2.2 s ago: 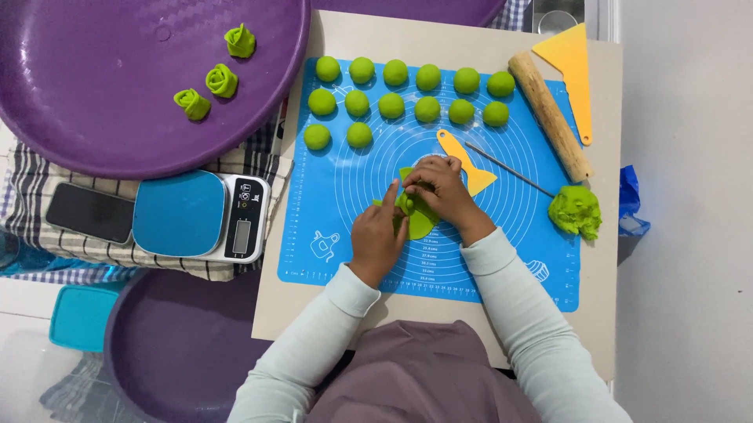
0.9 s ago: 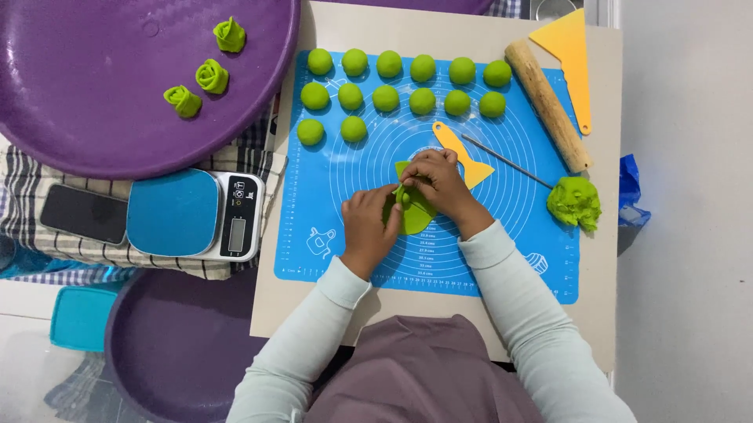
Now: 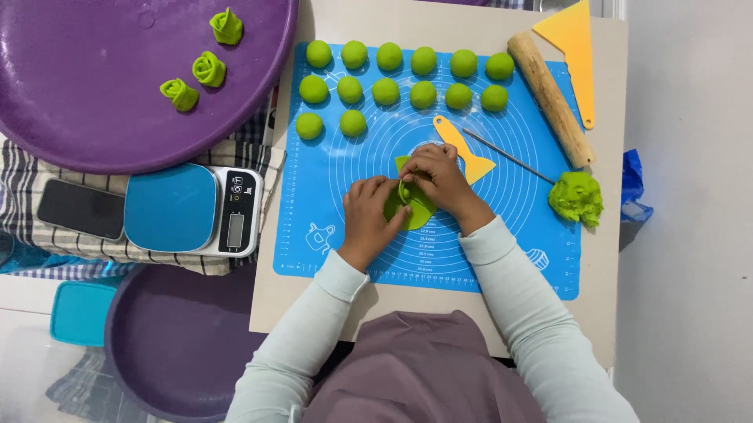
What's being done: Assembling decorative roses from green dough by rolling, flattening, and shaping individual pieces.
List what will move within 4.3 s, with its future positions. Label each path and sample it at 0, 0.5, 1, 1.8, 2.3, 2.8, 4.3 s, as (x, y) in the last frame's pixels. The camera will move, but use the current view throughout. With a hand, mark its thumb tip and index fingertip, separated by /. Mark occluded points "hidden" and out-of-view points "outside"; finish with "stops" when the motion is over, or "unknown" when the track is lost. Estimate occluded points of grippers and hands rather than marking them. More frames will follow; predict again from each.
left hand: (406, 208)/(398, 185) (400, 207)/(398, 188) (407, 205)/(398, 185) (403, 208)/(400, 207) (413, 215)/(407, 214) (412, 214)/(407, 212) (410, 204)/(402, 182)

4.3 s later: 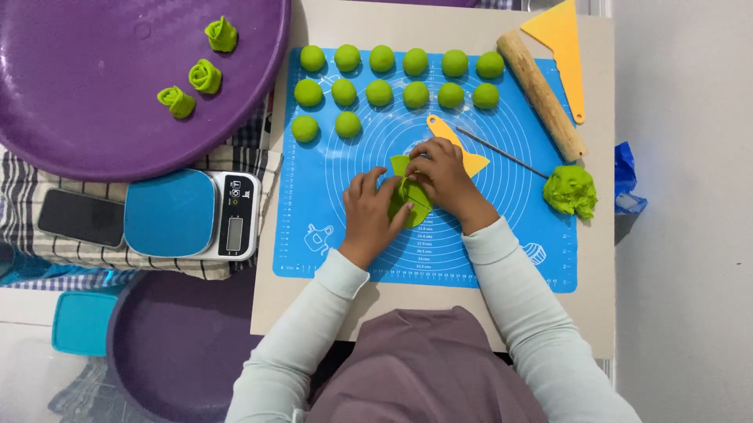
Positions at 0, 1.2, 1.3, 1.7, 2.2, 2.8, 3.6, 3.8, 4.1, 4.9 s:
right hand: (410, 173)/(408, 175) (416, 182)/(412, 182) (414, 184)/(413, 184) (415, 185)/(413, 181) (417, 183)/(414, 169) (412, 188)/(407, 176) (400, 168)/(403, 168) stops

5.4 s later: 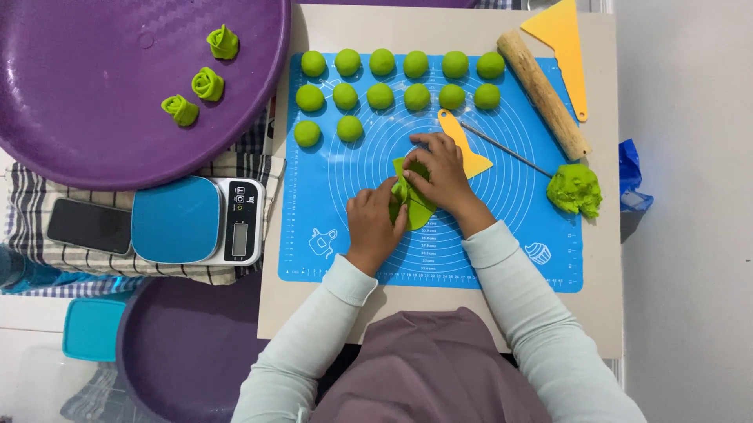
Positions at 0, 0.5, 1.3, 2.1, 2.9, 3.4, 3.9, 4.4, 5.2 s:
left hand: (401, 207)/(396, 180) (398, 208)/(401, 181) (397, 208)/(395, 207) (407, 226)/(401, 213) (407, 234)/(400, 220) (405, 230)/(404, 224) (405, 222)/(403, 223) (411, 220)/(408, 216) (407, 225)/(409, 220)
right hand: (405, 170)/(405, 167) (405, 170)/(406, 166) (406, 171)/(406, 167) (404, 169)/(406, 166) (405, 169)/(407, 167) (410, 164)/(410, 164) (439, 182)/(438, 182) (419, 219)/(416, 215) (419, 212)/(418, 209)

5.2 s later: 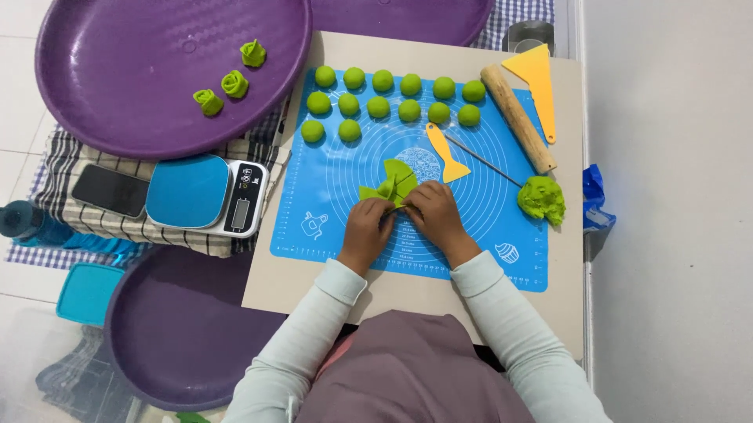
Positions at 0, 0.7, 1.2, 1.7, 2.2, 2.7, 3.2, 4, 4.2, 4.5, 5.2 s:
left hand: (393, 214)/(394, 208) (390, 212)/(390, 205) (387, 209)/(388, 205) (381, 196)/(383, 191) (378, 198)/(380, 188) (374, 191)/(377, 186) (375, 191)/(380, 187) (385, 202)/(387, 180) stops
right hand: (405, 206)/(404, 203) (407, 205)/(405, 200) (408, 203)/(404, 200) (402, 196)/(399, 191) (403, 199)/(398, 192) (401, 192)/(397, 193) (398, 192)/(393, 190) (393, 180)/(394, 182) (395, 181)/(393, 182) (404, 186)/(394, 174) (408, 195)/(395, 173)

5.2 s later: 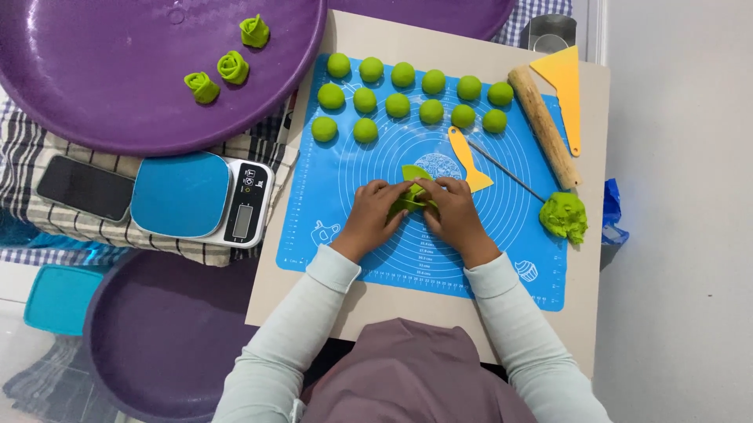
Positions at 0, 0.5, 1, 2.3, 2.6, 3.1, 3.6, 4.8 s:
thin metal stick: (505, 170) (505, 170) (505, 170) (501, 172) (501, 172) (456, 176) (478, 173) (457, 197)
left hand: (404, 211)/(410, 184) (396, 212)/(403, 185) (399, 212)/(404, 186) (421, 221)/(418, 196) stops
right hand: (427, 205)/(416, 182) (443, 199)/(428, 187) (435, 203)/(418, 192) (499, 171)/(508, 169) (500, 168)/(506, 174) (444, 176)/(452, 170) (474, 179)/(472, 159) (443, 198)/(438, 196)

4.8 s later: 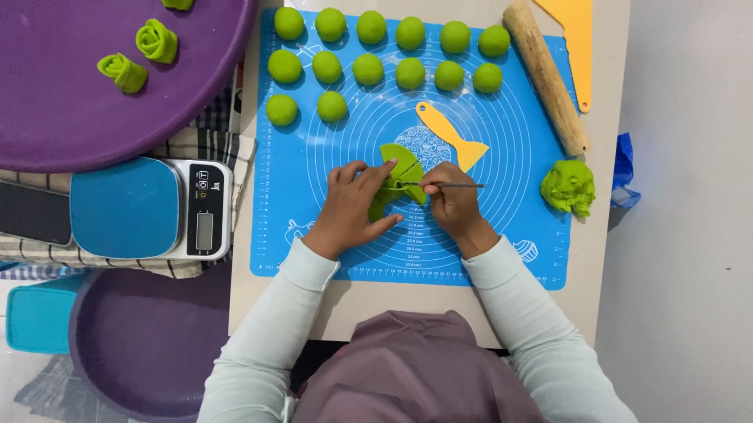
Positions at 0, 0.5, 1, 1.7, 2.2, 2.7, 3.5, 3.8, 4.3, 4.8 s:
thin metal stick: (442, 184) (454, 184) (442, 165) (432, 170) (477, 143) (452, 139) (421, 155) stops
left hand: (400, 217)/(396, 162) (398, 212)/(387, 157) (405, 218)/(393, 160) (399, 211)/(384, 157) (390, 210)/(382, 163) (374, 202)/(378, 183) (375, 196)/(381, 192) stops
right hand: (425, 190)/(420, 185) (438, 189)/(430, 184) (423, 171)/(414, 170) (414, 172)/(406, 175) (463, 163)/(452, 171) (459, 151)/(469, 142) (409, 192)/(404, 191) (411, 191)/(405, 189) (411, 197)/(408, 195) (414, 199)/(411, 195)

